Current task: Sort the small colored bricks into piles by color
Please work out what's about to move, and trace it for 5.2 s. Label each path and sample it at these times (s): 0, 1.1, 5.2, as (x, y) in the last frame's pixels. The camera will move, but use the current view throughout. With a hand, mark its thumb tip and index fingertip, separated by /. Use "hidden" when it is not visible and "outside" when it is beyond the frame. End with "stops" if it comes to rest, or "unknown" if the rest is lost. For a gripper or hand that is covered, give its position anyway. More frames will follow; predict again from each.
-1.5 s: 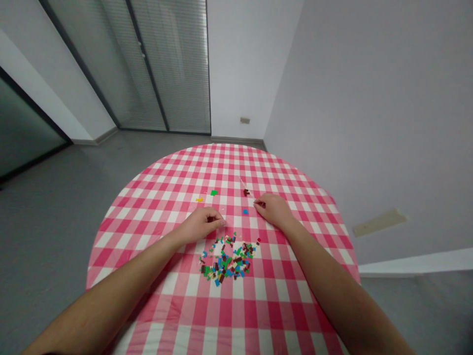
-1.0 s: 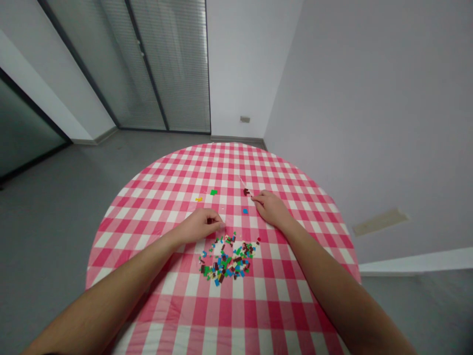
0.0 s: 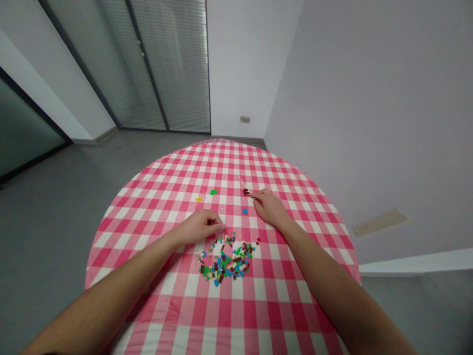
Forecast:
left hand: (225, 227)/(221, 233) (217, 236)/(217, 242) (218, 236)/(216, 242)
right hand: (254, 200)/(249, 194) (234, 240)/(232, 242) (251, 199)/(245, 201)

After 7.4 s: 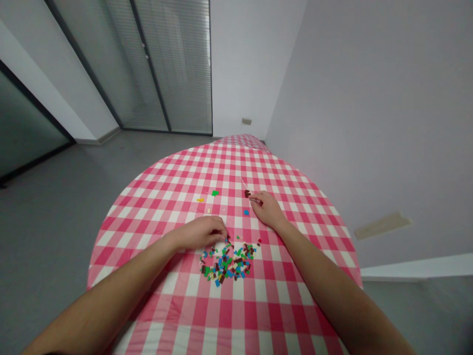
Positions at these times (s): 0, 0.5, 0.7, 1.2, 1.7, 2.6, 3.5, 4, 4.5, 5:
small blue brick: (225, 238) (229, 220) (229, 221) (253, 206) (252, 211) (250, 212) stops
small tan brick: hidden hidden hidden hidden hidden (223, 227) (223, 229) (218, 219) (207, 209) (205, 210)
left hand: (225, 237)/(226, 242) (226, 219)/(226, 224) (228, 221)/(227, 225) (223, 219)/(227, 222) (216, 228)/(219, 230) (213, 235)/(206, 237) (220, 229)/(227, 232) (216, 218)/(218, 223) (201, 210)/(206, 214) (199, 211)/(204, 215)
right hand: (252, 200)/(248, 198) (233, 224)/(230, 223) (231, 225)/(229, 224) (255, 207)/(252, 208) (253, 211)/(252, 214) (254, 213)/(250, 216) (252, 211)/(250, 214) stops

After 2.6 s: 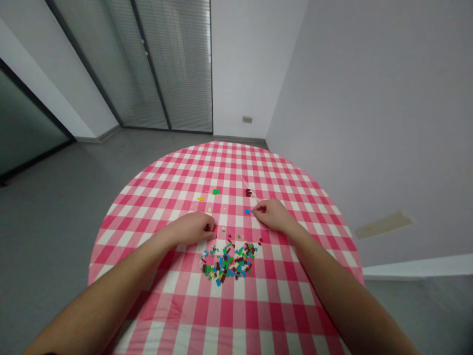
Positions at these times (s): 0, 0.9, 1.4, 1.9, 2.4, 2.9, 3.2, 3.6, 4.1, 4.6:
small tan brick: (224, 227) (224, 228) (219, 218) (208, 208) (206, 209) (208, 209) stops
left hand: (214, 235)/(207, 237) (221, 228)/(228, 231) (217, 217)/(219, 223) (202, 209)/(207, 213) (200, 210)/(205, 215) (207, 209)/(209, 212) (207, 208)/(208, 212) (206, 208)/(208, 211) (206, 208)/(209, 211) (208, 208)/(213, 210)

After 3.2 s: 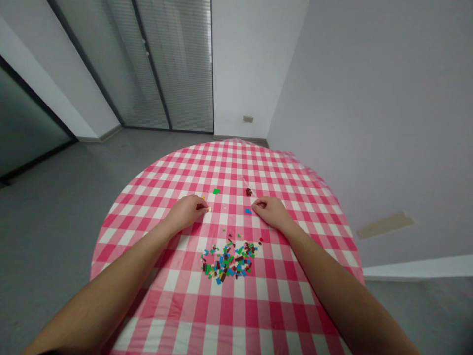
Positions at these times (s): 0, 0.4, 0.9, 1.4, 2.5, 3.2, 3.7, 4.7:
small brown brick: (230, 236) (230, 236) (230, 236) (230, 236) (230, 236) (230, 236) (219, 208) (211, 204)

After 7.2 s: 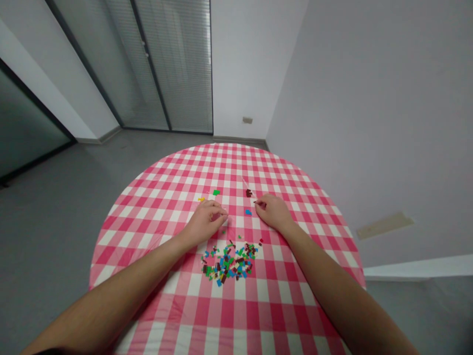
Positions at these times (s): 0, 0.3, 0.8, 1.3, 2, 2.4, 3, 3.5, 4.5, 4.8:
small green brick: (224, 232) (224, 232) (224, 232) (224, 232) (224, 232) (225, 223) (210, 199) (212, 203) (214, 201) (215, 199)
left hand: (226, 215)/(229, 219) (227, 216)/(229, 220) (228, 222)/(231, 227) (217, 211)/(219, 217) (222, 232)/(228, 237) (222, 224)/(225, 228) (209, 199)/(210, 201) (209, 202)/(211, 207) (208, 204)/(213, 206) (210, 204)/(217, 201)
right hand: (256, 204)/(255, 206) (255, 202)/(251, 202) (256, 206)/(252, 206) (263, 242)/(258, 244) (245, 234)/(238, 237) (238, 238)/(234, 241) stops

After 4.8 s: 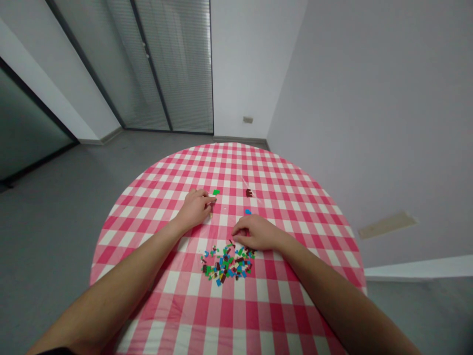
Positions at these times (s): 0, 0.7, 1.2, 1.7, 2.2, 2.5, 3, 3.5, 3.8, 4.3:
small green brick: hidden hidden hidden hidden (228, 248) (231, 247) (233, 234) (234, 221) (233, 221) (207, 194)
left hand: (209, 203)/(216, 201) (211, 204)/(217, 201) (211, 203)/(218, 201) (209, 202)/(214, 202) (212, 207)/(216, 209) (218, 215)/(223, 219) (222, 219)/(230, 220) (231, 222)/(234, 224) (231, 223)/(234, 224) (207, 194)/(207, 198)
right hand: (236, 238)/(232, 240) (236, 238)/(232, 239) (236, 238)/(232, 239) (238, 237)/(231, 239) (234, 248)/(229, 248) (235, 251)/(231, 253) (234, 233)/(232, 236) (236, 220)/(235, 225) (235, 220)/(234, 223) (240, 213)/(237, 214)

